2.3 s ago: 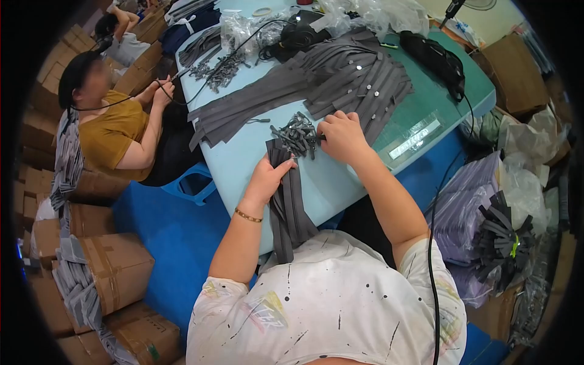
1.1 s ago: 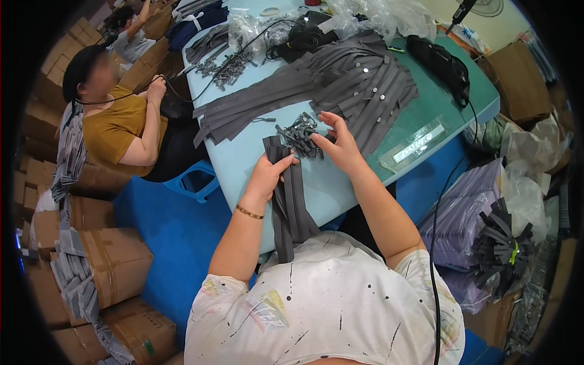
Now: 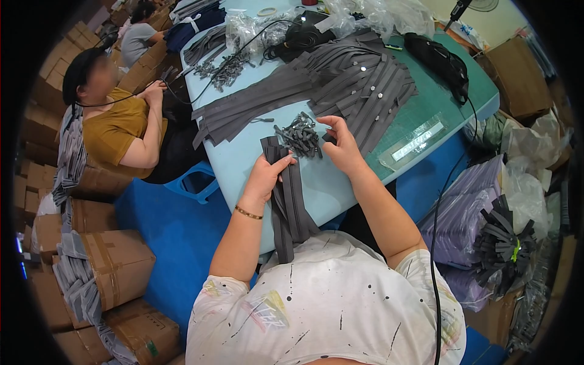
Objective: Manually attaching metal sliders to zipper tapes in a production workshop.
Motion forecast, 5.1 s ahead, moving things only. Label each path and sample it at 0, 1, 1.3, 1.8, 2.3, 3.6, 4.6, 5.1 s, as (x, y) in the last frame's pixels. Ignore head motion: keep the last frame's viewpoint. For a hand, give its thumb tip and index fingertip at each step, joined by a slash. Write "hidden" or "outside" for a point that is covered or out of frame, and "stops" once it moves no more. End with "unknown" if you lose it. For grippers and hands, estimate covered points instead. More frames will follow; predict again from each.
metal slider with grey pull tab: (328, 139) (329, 139) (330, 138) (330, 139) (330, 139) (319, 135) (300, 153) (300, 151)
right hand: (324, 143)/(320, 120) (317, 141)/(322, 118) (317, 142)/(325, 119) (320, 143)/(325, 120) (311, 146)/(326, 113) (318, 133)/(320, 128) (308, 153)/(301, 147) (308, 154)/(303, 146)

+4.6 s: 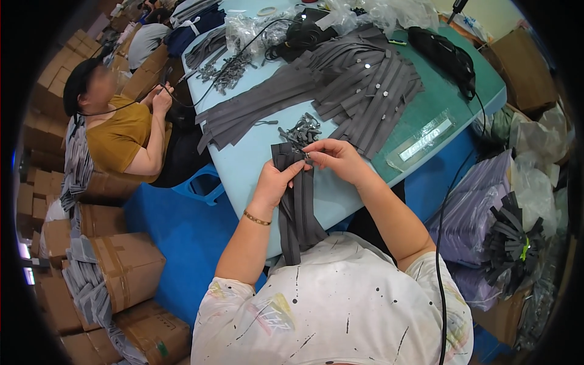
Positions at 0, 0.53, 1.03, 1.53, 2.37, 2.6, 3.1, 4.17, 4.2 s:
left hand: (301, 162)/(304, 159) (299, 162)/(303, 158) (300, 162)/(303, 158) (305, 164)/(306, 159) (303, 163)/(302, 159) (297, 159)/(296, 147) (271, 149)/(270, 138) (302, 165)/(303, 156) (302, 165)/(303, 157)
right hand: (314, 155)/(306, 149) (314, 156)/(309, 148) (318, 148)/(311, 146) (312, 152)/(309, 150) (311, 159)/(307, 152) (314, 150)/(309, 140) (316, 146)/(314, 141) (312, 164)/(318, 155) (313, 164)/(319, 155)

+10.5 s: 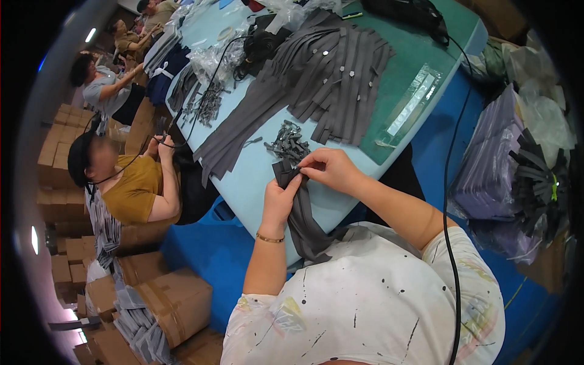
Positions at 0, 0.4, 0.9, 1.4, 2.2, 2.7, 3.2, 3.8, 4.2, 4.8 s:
left hand: (299, 176)/(301, 173) (301, 177)/(304, 174) (299, 175)/(301, 171) (300, 176)/(302, 172) (300, 175)/(301, 170) (297, 173)/(297, 168) (293, 171)/(288, 159) (300, 175)/(297, 163) stops
right hand: (306, 172)/(304, 167) (305, 173)/(304, 168) (305, 172)/(302, 167) (306, 165)/(301, 159) (307, 168)/(304, 163) (305, 166)/(299, 155) (301, 171)/(297, 160) (307, 172)/(315, 161) stops

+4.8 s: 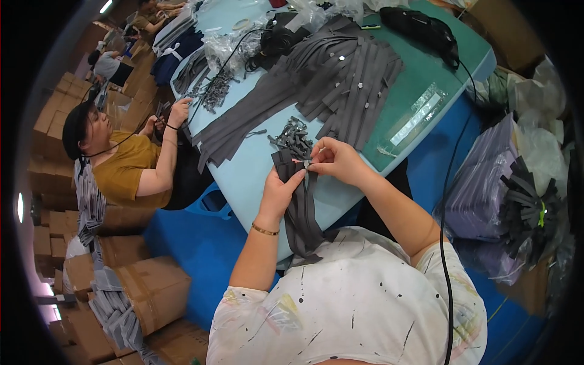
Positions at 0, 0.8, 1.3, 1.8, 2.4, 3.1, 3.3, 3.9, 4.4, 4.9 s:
bundle of grey zipper tapes: (300, 207) (302, 208) (304, 209) (307, 211) (302, 213) (303, 213) (302, 216) (303, 219) (302, 215) (301, 211)
metal slider with grey pull tab: (307, 164) (308, 164) (310, 165) (312, 167) (312, 165) (311, 165) (311, 168) (317, 171) (313, 165) (312, 165)
left hand: (302, 171)/(300, 161) (304, 171)/(305, 170) (310, 172)/(310, 174) (313, 175)/(313, 175) (311, 173)/(314, 172) (310, 175)/(312, 171) (310, 176)/(312, 172) (316, 179)/(317, 176) (314, 177)/(314, 174) (309, 173)/(313, 170)

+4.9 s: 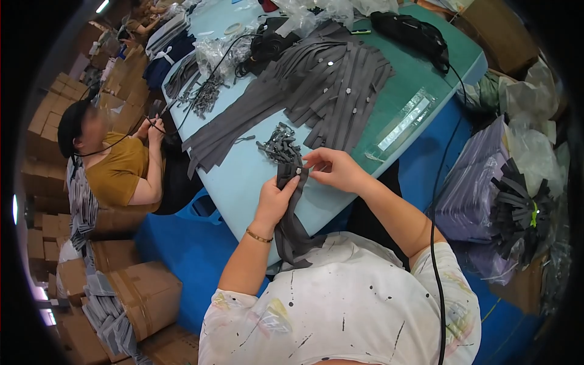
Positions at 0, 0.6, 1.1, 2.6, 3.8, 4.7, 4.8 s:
left hand: (297, 179)/(300, 176) (300, 184)/(297, 176) (305, 182)/(305, 175) (282, 170)/(288, 165) (298, 187)/(295, 183) (274, 168)/(273, 166) (276, 169)/(275, 166)
right hand: (312, 174)/(305, 161) (303, 181)/(301, 168) (306, 170)/(308, 171) outside (306, 181)/(306, 177) (295, 146)/(299, 133) (296, 147)/(300, 133)

